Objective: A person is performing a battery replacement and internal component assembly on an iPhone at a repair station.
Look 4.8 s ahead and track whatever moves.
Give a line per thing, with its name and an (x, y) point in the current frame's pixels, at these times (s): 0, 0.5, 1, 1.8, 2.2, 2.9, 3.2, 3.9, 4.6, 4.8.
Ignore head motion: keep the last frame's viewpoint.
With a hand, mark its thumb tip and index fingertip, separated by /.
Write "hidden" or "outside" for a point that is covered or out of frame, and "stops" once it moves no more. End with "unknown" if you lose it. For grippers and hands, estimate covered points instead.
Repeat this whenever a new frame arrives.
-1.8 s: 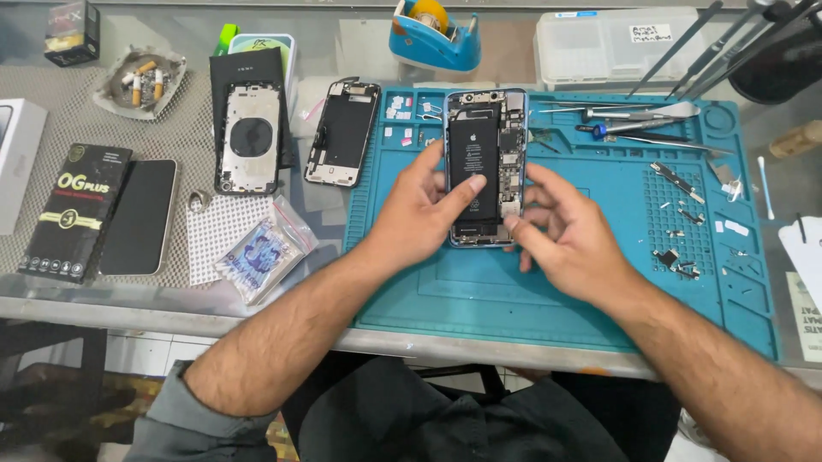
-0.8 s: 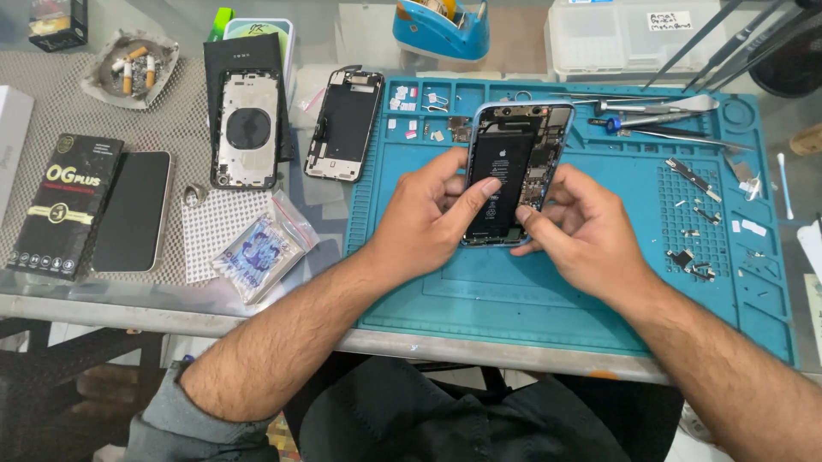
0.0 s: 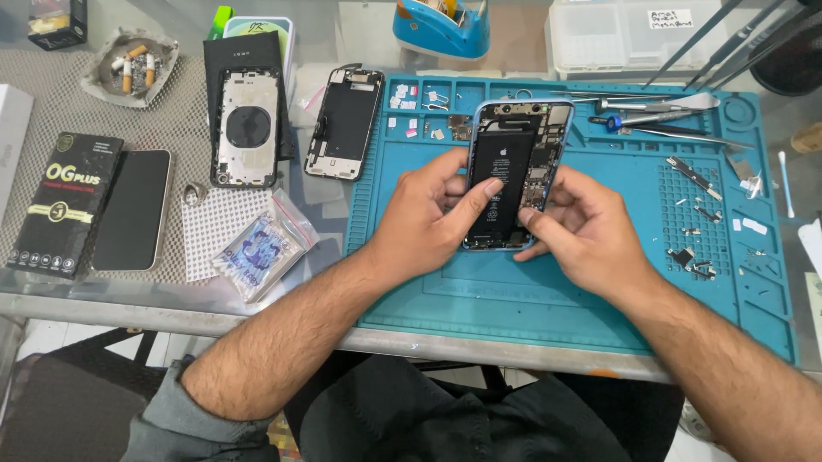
opened blue iPhone body with battery: (518, 175) (516, 179) (506, 180) (510, 186) (512, 181) (492, 160) (493, 166) (487, 170) (492, 175) (500, 184)
left hand: (487, 182)/(499, 171) (490, 189)/(496, 183) (476, 169)/(474, 193) (489, 182)/(474, 207) (501, 197)/(504, 176) (491, 174)/(488, 150) (474, 158)/(483, 176) (473, 150)/(482, 156) (496, 185)/(487, 137) (503, 197)/(494, 146)
right hand: (513, 209)/(531, 212) (518, 212)/(526, 208) (520, 216)/(530, 215) (518, 217)/(528, 218) (523, 211)/(528, 210) (520, 204)/(521, 185) (520, 206)/(520, 187) (517, 213)/(517, 196) (528, 208)/(548, 172) (532, 209)/(545, 158)

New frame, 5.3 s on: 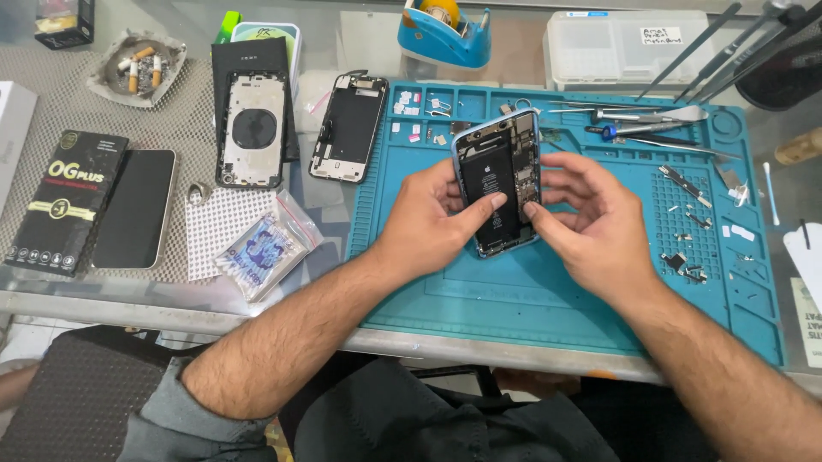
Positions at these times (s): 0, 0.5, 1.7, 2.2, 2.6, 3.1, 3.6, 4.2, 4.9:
left hand: (502, 193)/(497, 171) (504, 202)/(499, 189) (506, 199)/(505, 188) (505, 200)/(504, 187) (503, 202)/(503, 188) (502, 201)/(505, 186) (502, 196)/(502, 180) (503, 202)/(503, 185) (505, 190)/(505, 172)
right hand: (527, 209)/(540, 157) (523, 203)/(531, 188) (520, 202)/(531, 186) (521, 204)/(531, 188) (520, 205)/(530, 191) (521, 206)/(531, 192) (521, 202)/(531, 186) (521, 206)/(531, 193) (528, 202)/(525, 174)

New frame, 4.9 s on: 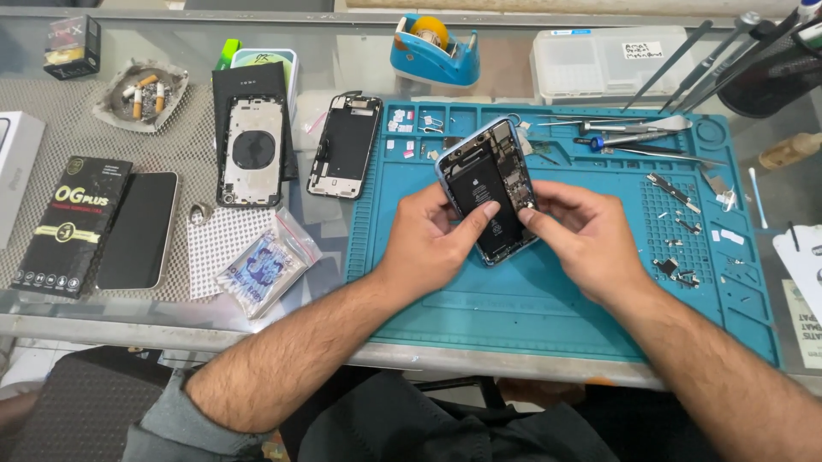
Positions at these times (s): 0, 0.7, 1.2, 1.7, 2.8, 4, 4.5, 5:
opened blue iPhone body with battery: (489, 191) (495, 198) (494, 200) (484, 195) (493, 204) (490, 205) (514, 204) (507, 248)
left hand: (495, 203)/(495, 186) (498, 209)/(500, 190) (496, 210)/(497, 191) (491, 204)/(482, 171) (492, 194)/(497, 190) (486, 186)/(493, 202) (422, 181)/(454, 181) (382, 136)/(326, 98)
right hand: (519, 214)/(515, 186) (519, 220)/(514, 199) (518, 224)/(516, 206) (498, 245)/(496, 209) (513, 231)/(509, 219) (504, 239)/(505, 208) (502, 271)/(532, 174) (527, 303)/(514, 216)

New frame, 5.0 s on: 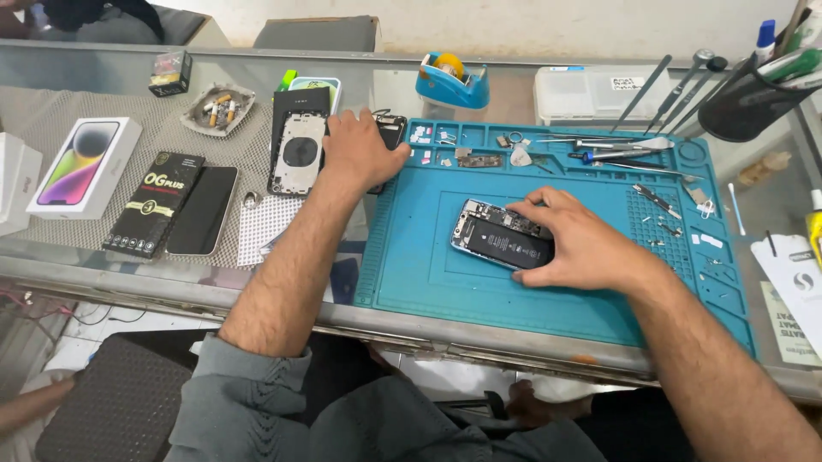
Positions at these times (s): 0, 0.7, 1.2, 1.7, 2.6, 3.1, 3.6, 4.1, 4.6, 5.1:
black iPhone display assembly: (378, 151) (378, 154) (389, 140) (498, 163) (516, 191) (495, 149) (503, 167) (514, 191) stops
left hand: (407, 145)/(363, 115) (404, 155)/(364, 138) (415, 148)/(368, 120) (528, 151)/(485, 148) (485, 184)/(503, 172) (470, 157)/(477, 141) (480, 173)/(492, 157) (492, 195)/(510, 186) (488, 199)/(508, 189) (488, 200)/(507, 190)
right hand: (520, 283)/(513, 211) (518, 268)/(511, 206) (508, 265)/(509, 204) (497, 236)/(509, 178) (556, 200)/(544, 186) (527, 279)/(523, 212) (536, 271)/(521, 208) (552, 200)/(553, 158) (547, 199)/(543, 188) (533, 225)/(525, 212)

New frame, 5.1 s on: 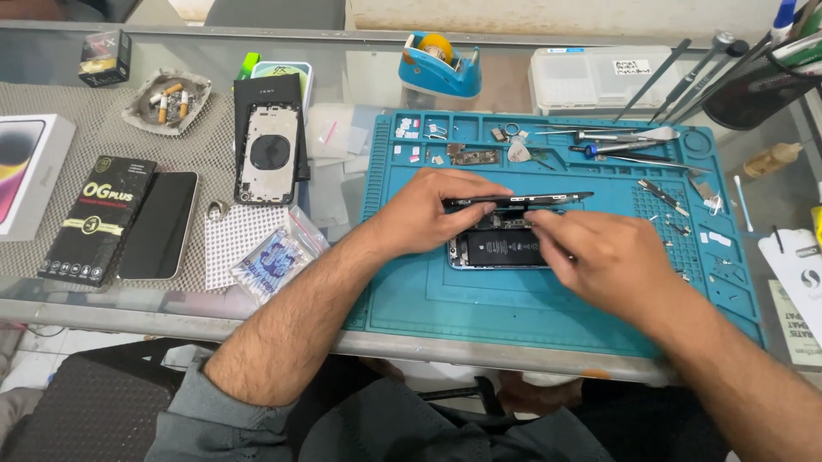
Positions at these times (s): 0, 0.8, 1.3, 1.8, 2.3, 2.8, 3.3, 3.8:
right hand: (541, 232)/(532, 218) (521, 226)/(509, 223) (520, 228)/(508, 225) (521, 226)/(508, 225) (523, 237)/(506, 227) (518, 241)/(506, 231) (517, 226)/(507, 220) (515, 233)/(507, 219)

